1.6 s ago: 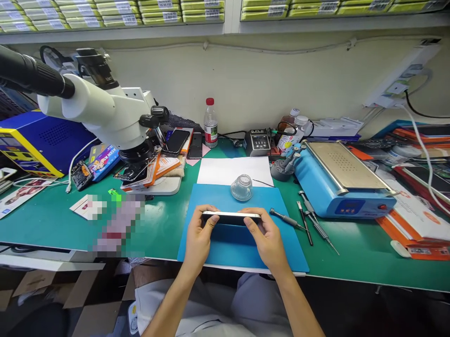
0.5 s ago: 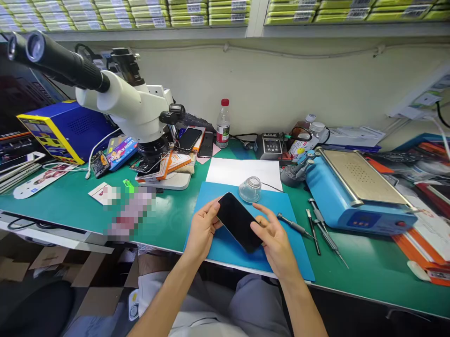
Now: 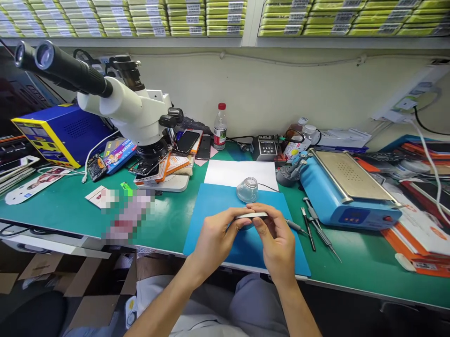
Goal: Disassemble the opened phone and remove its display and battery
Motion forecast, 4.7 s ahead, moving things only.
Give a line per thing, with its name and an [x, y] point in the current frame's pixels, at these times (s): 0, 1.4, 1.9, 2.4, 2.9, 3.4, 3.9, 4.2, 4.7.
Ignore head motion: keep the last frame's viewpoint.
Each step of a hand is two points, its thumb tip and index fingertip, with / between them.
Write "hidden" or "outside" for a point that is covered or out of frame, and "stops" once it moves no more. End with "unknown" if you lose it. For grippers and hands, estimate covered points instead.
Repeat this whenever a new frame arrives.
black-screen smartphone with silver frame: [250, 216] [235, 224] [235, 220] [237, 223] [241, 223] [242, 215] [245, 222] [244, 221] [241, 212]
left hand: [247, 219]/[256, 211] [240, 226]/[237, 225] [230, 219]/[227, 220] [228, 220]/[224, 221] [230, 219]/[225, 209] [238, 210]/[239, 204] [244, 221]/[252, 218] [241, 222]/[249, 218] [221, 197]/[228, 197]
right hand: [254, 217]/[252, 210] [245, 225]/[243, 224] [249, 222]/[247, 213] [254, 225]/[248, 222] [261, 220]/[259, 217] [251, 225]/[250, 209] [257, 222]/[251, 217] [256, 222]/[249, 218] [249, 214]/[247, 210]

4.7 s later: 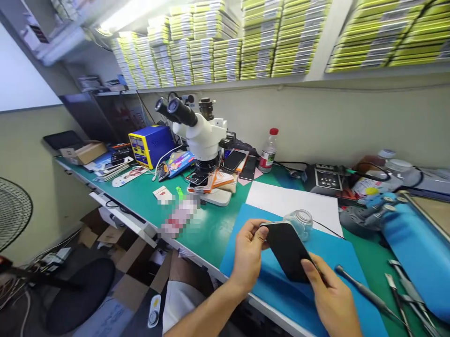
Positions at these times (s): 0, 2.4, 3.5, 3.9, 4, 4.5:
black-screen smartphone with silver frame: [289, 250] [278, 257] [283, 263] [279, 256] [278, 252] [279, 259]
small clear glass cup: [299, 225] [280, 175] stops
blue work mat: [299, 279] [299, 279] [291, 282] [288, 279] stops
left hand: [268, 226]/[273, 228] [266, 255]/[264, 237] [265, 259]/[264, 254] [265, 254]/[262, 233] [266, 251]/[262, 228] [275, 255]/[275, 235]
right hand: [300, 257]/[295, 251] [274, 176]/[280, 171] [297, 246]/[283, 238] [297, 235]/[289, 218] [302, 232]/[291, 215] [296, 234]/[286, 221]

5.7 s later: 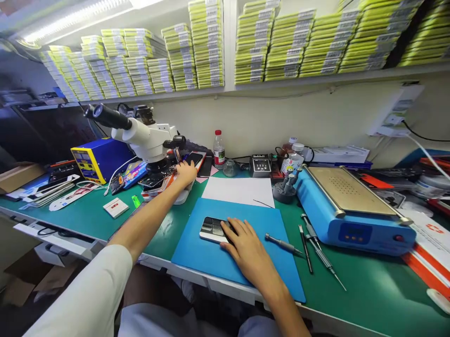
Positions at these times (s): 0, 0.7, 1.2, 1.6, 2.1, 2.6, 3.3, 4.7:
black-screen smartphone with silver frame: [219, 231] [216, 229] [207, 214] [209, 220] [211, 233] [215, 232] [212, 233] [223, 226]
left hand: [199, 169]/[195, 162] [211, 231]/[219, 225] [193, 216]/[196, 213] [197, 221]/[201, 219] [204, 243]/[207, 241] [209, 243]/[211, 224] [206, 240]/[206, 232] [214, 208]/[223, 199]
right hand: [223, 243]/[220, 223] [225, 238]/[226, 225] [255, 221]/[253, 214] [245, 234]/[244, 234] [253, 201]/[257, 198] [245, 191]/[249, 186] [223, 238]/[218, 229] [234, 214]/[228, 205]

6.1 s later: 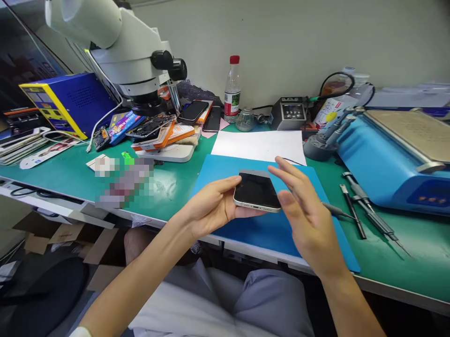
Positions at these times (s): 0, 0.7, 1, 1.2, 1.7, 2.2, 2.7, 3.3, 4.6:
black-screen smartphone with silver frame: [257, 192] [267, 192] [248, 177] [243, 166] [254, 181] [264, 188] [249, 176] [266, 190] [269, 192]
left hand: [242, 178]/[260, 176] [242, 179]/[265, 185] [240, 178]/[237, 154] [235, 163]/[230, 146] [246, 165]/[256, 166] [256, 184]/[270, 183] [217, 165]/[219, 167] [244, 185]/[242, 183] [248, 185]/[248, 179]
right hand: [279, 188]/[274, 164] [291, 196]/[271, 187] [278, 196]/[275, 172] [265, 189]/[255, 178] [266, 193]/[257, 183] [289, 193]/[283, 186] [289, 179]/[283, 164] [299, 197]/[292, 184] [288, 192]/[297, 182]

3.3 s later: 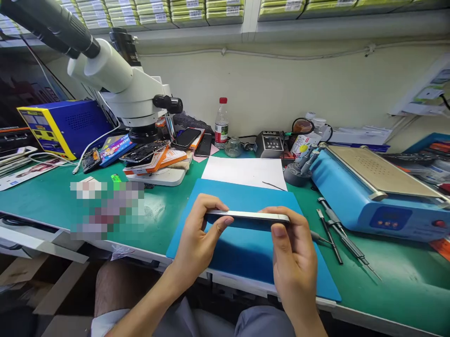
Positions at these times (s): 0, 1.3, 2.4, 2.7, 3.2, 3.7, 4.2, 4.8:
black-screen smartphone with silver frame: [247, 218] [250, 220] [261, 222] [266, 224] [250, 221] [231, 221] stops
left hand: [228, 213]/[226, 211] [232, 213]/[232, 207] [253, 221]/[257, 218] [258, 231]/[258, 215] [244, 226]/[242, 222] [228, 224]/[229, 216] stops
right hand: [275, 225]/[269, 212] [266, 220]/[273, 210] [273, 223]/[265, 215] [278, 225]/[273, 217] [264, 224]/[260, 205] [243, 228]/[241, 218] [239, 227]/[238, 225] [243, 226]/[241, 221]

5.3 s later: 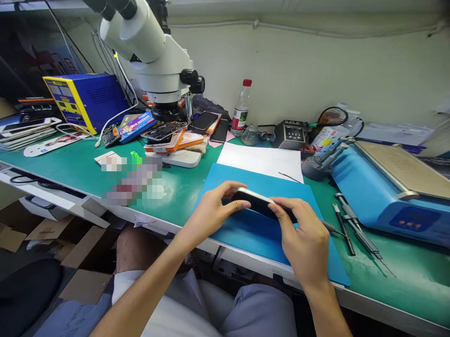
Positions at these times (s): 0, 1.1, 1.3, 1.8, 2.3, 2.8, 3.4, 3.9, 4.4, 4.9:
black-screen smartphone with silver frame: [259, 203] [305, 206] [297, 202] [277, 202] [267, 207] [258, 211] [255, 213] [261, 215] stops
left hand: [249, 203]/[248, 191] [300, 231]/[309, 195] [290, 224]/[298, 195] [273, 197]/[276, 200] [263, 195]/[269, 202] [258, 196]/[265, 191] [267, 223]/[268, 202] [259, 220]/[254, 204] [253, 226]/[249, 210] [249, 222]/[256, 215]
right hand: [276, 203]/[275, 202] [310, 203]/[295, 199] [308, 202]/[297, 196] [291, 208]/[290, 197] [276, 225]/[276, 204] [285, 205]/[268, 206] [301, 215]/[291, 214] unknown

